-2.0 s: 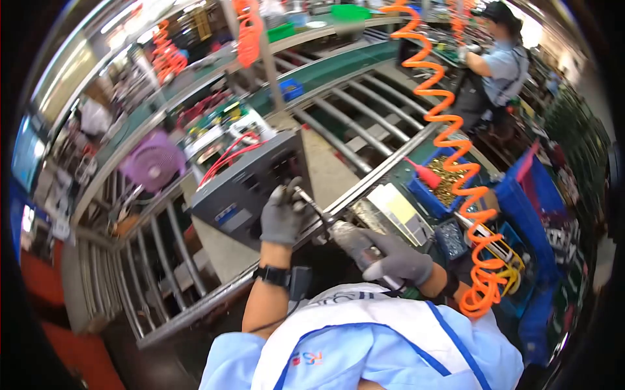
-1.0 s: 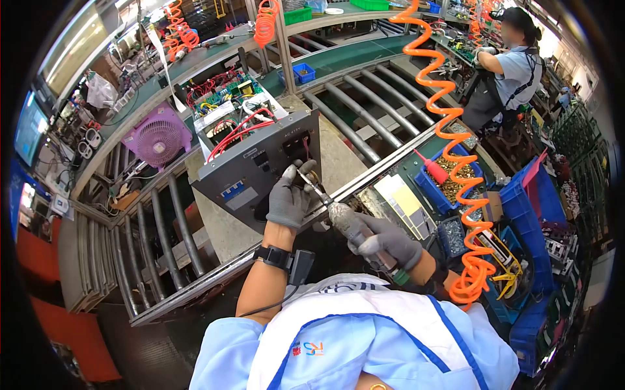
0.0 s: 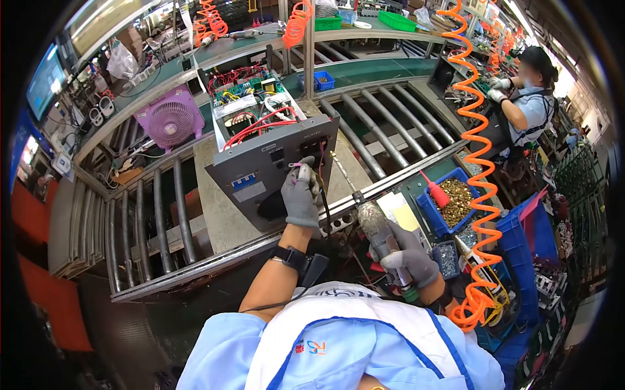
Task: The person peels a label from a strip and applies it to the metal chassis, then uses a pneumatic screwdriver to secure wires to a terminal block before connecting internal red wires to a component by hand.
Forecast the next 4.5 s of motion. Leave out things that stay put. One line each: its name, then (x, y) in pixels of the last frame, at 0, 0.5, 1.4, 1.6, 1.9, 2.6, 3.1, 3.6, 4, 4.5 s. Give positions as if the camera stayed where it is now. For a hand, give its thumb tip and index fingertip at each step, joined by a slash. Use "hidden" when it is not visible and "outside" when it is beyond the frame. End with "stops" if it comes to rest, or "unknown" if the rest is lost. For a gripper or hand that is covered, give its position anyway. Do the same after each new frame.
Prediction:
pneumatic screwdriver: (380, 236) (366, 232) (360, 220) (366, 231) (364, 242) (362, 242) (364, 233) (365, 237) (376, 233) (374, 232)
black power cable with wire leads: (325, 203) (325, 205) (328, 207) (327, 210) (328, 208) (328, 209) (326, 203) (324, 197) (308, 195) (312, 194)
left hand: (305, 165)/(310, 159) (320, 159)/(319, 158) (304, 177)/(307, 177) (301, 176)/(303, 170) (304, 182)/(307, 179) (295, 161)/(309, 169) (304, 160)/(313, 169) (301, 155)/(319, 161) (287, 170)/(296, 166) (305, 170)/(308, 171)
right hand: (389, 264)/(370, 227) (368, 260)/(366, 213) (358, 243)/(355, 203) (368, 258)/(362, 214) (371, 266)/(358, 228) (368, 267)/(353, 223) (361, 269)/(359, 216) (363, 260)/(349, 217) (375, 261)/(360, 215) (371, 262)/(364, 212)

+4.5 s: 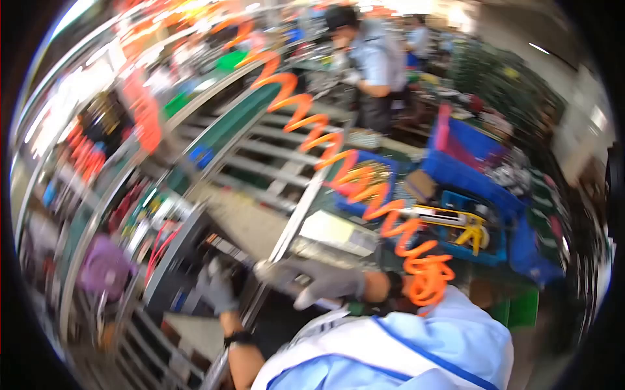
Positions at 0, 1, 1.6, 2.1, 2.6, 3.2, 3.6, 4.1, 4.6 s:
pneumatic screwdriver: (289, 279) (267, 284) (303, 277) (427, 225) (381, 172) hidden hidden hidden hidden
metal chassis with circuit boards: (171, 249) (171, 249) (171, 249) (171, 249) (171, 249) (171, 248) (164, 239) (156, 253) (156, 254)
black power cable with wire leads: (240, 269) (245, 264) (243, 267) (257, 267) stops
left hand: (213, 260)/(217, 259) (212, 249)/(221, 247) (208, 244)/(217, 246) (207, 245)/(216, 248) (201, 301)/(200, 295) (132, 288)/(137, 290) (137, 284)/(145, 294) (86, 296)/(93, 293) (126, 306)/(115, 302)
right hand: (302, 305)/(271, 268) (277, 308)/(260, 270) (305, 290)/(288, 271) (418, 220)/(425, 213) (374, 174)/(374, 166) (340, 142)/(335, 133) (225, 238)/(214, 213) (181, 312)/(158, 303) (180, 177)/(170, 165)

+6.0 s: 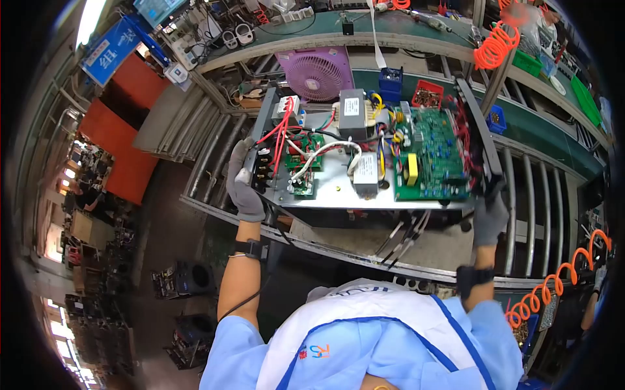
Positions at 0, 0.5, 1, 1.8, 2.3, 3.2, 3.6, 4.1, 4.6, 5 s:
metal chassis with circuit boards: (363, 156) (372, 156) stops
red wire: (271, 133) (279, 137) (259, 125) (250, 111) (253, 119) (268, 122) (268, 122) (273, 122) stops
red wire: (281, 139) (281, 139) (247, 140) (261, 136) (249, 135) (267, 133) (262, 134) (268, 132) (274, 132) (264, 135)
left hand: (245, 170)/(242, 142) (293, 118)/(282, 115) (277, 116)/(275, 126) (244, 116)/(262, 122) (252, 132)/(266, 130) (258, 144)/(270, 134) (256, 141)/(270, 128) (243, 142)/(263, 132) (239, 152)/(244, 134) (234, 153)/(239, 132)
right hand: (482, 198)/(490, 184) (480, 214)/(492, 197) (435, 205)/(449, 185) (277, 165)/(282, 166) (260, 165)/(267, 160) (275, 156)/(282, 157) (269, 152)/(275, 150) (271, 138)/(272, 145) (276, 153)/(280, 148) (273, 151)/(275, 143)

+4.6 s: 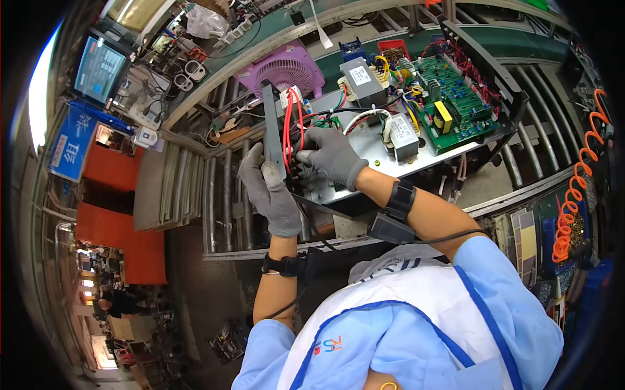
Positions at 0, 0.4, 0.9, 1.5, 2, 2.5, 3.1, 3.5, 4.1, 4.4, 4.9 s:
red wire: (301, 123) (290, 131) hidden hidden hidden hidden hidden hidden (291, 126) stops
small silver nuts: hidden hidden hidden hidden hidden hidden (574, 277) (581, 278) (449, 214) (344, 246) (304, 223)
left hand: (264, 167)/(259, 148) (261, 169)/(252, 147) (321, 205)/(295, 185) (551, 275)/(554, 272) (564, 280)/(563, 279) (559, 276)/(558, 275) (576, 277)/(575, 277) (583, 271)/(582, 275) (441, 217)/(446, 204) (336, 244)/(342, 231) (292, 220)/(297, 206)
right hand: (300, 155)/(301, 149) (296, 154)/(293, 146) (431, 191)/(421, 173) (538, 312)/(538, 315) (540, 300)/(540, 300) (546, 307)/(547, 305) (543, 307)/(546, 303) (548, 306)/(551, 303) (497, 209)/(495, 202) (324, 178)/(321, 171) (305, 180)/(304, 173)

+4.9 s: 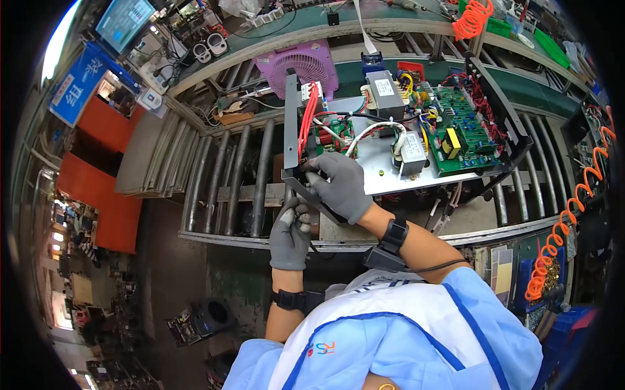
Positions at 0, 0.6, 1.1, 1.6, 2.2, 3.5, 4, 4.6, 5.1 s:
small silver nuts: (299, 216) (299, 211) (301, 209) (300, 210) (300, 209) (329, 208) (326, 212) hidden hidden
left hand: (288, 212)/(295, 199) (288, 201)/(293, 192) (291, 200)/(296, 191) (290, 200)/(295, 192) (290, 201)/(296, 188) (317, 194)/(326, 187) (315, 197)/(323, 192) (296, 211)/(298, 196) (292, 209)/(299, 195)
right hand: (313, 173)/(313, 166) (315, 158)/(315, 152) (310, 161)/(311, 154) (308, 154)/(308, 148) (310, 153)/(309, 146) (342, 179)/(337, 173) (334, 194)/(337, 189) (310, 171)/(313, 167) (307, 166)/(312, 163)

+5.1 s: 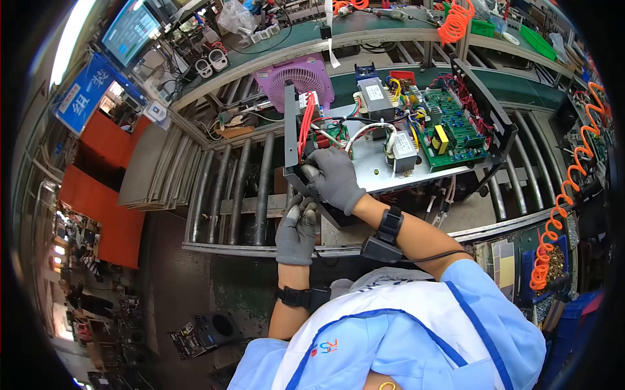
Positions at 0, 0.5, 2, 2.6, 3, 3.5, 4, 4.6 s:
left hand: (293, 209)/(300, 196) (305, 214)/(312, 201) (301, 201)/(317, 200) (301, 200)/(310, 203) stops
right hand: (306, 167)/(311, 164) (317, 181)/(315, 175) (315, 169)/(317, 160) (310, 160)/(312, 156) stops

